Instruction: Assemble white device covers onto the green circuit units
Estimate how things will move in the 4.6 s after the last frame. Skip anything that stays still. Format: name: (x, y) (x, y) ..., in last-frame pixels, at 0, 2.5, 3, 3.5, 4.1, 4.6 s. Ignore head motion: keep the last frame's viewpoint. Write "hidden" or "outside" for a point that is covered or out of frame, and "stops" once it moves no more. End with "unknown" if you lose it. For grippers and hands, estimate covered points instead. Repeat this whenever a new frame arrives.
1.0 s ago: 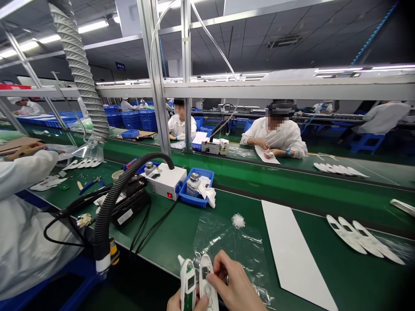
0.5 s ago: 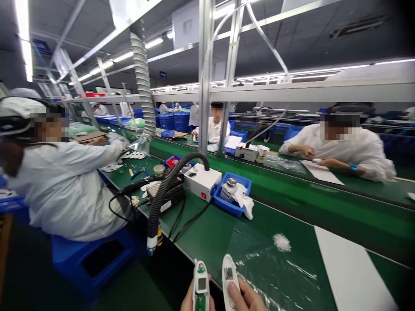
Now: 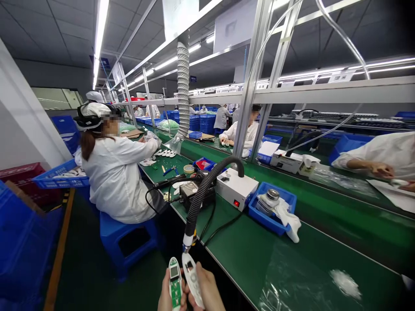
white device body with green circuit board: (175, 282) hidden hidden hidden outside outside
white device cover with buttons: (192, 278) hidden hidden hidden outside outside

